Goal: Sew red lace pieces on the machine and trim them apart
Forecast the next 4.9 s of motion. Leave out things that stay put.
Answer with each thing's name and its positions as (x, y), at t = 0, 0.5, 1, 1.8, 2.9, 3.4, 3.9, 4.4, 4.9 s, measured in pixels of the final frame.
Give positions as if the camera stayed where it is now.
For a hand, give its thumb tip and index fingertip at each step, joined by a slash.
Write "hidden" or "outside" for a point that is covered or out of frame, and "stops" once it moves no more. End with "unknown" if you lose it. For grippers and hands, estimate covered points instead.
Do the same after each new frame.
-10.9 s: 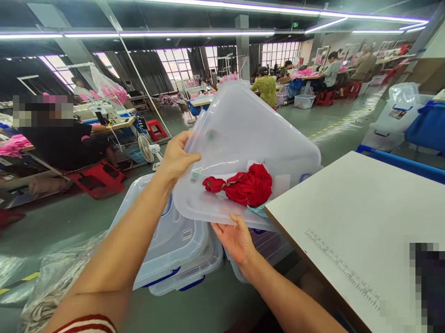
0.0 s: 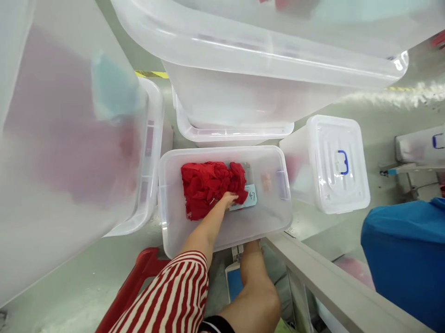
black smartphone: hidden hidden hidden (230, 245) (254, 245) (259, 248) outside hidden hidden
bundle of red lace pieces: hidden (213, 179) (195, 170) stops

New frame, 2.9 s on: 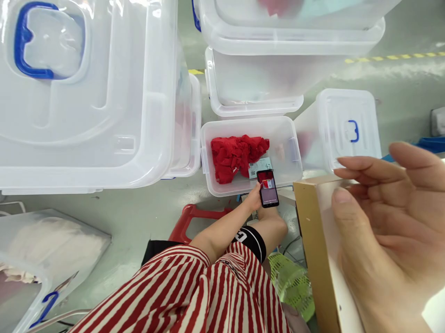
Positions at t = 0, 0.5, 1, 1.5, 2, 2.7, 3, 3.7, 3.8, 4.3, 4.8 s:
black smartphone: (268, 188) (271, 189) (235, 178) (304, 270) outside outside outside outside outside outside outside
left hand: (263, 180)/(271, 183) (263, 180)/(275, 183) (217, 160)/(239, 164) (280, 212)/(340, 236) outside unknown
right hand: (330, 195)/(397, 139) (329, 195)/(396, 141) (359, 204)/(406, 164) unknown

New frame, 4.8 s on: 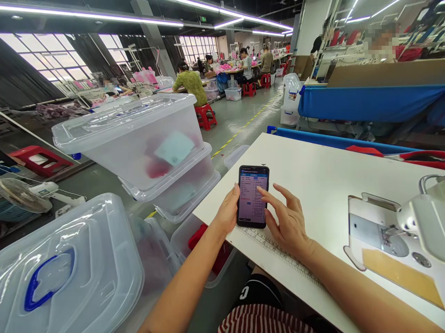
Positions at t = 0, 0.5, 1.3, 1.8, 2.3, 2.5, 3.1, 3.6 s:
black smartphone: (252, 196) (252, 197) (249, 194) (245, 190) (246, 192) (246, 193) (246, 193) (251, 195)
left hand: (238, 181)/(253, 181) (237, 181)/(254, 181) (232, 181)/(249, 181) (227, 180)/(244, 179) (230, 180)/(245, 179) (230, 179)/(244, 179) (230, 179)/(245, 180) (236, 181)/(250, 183)
right hand: (270, 209)/(261, 196) (274, 206)/(270, 192) (265, 222)/(253, 221) (257, 228)/(246, 230) (274, 204)/(271, 191) (273, 199)/(268, 193) (263, 205)/(256, 208) (270, 207)/(263, 198)

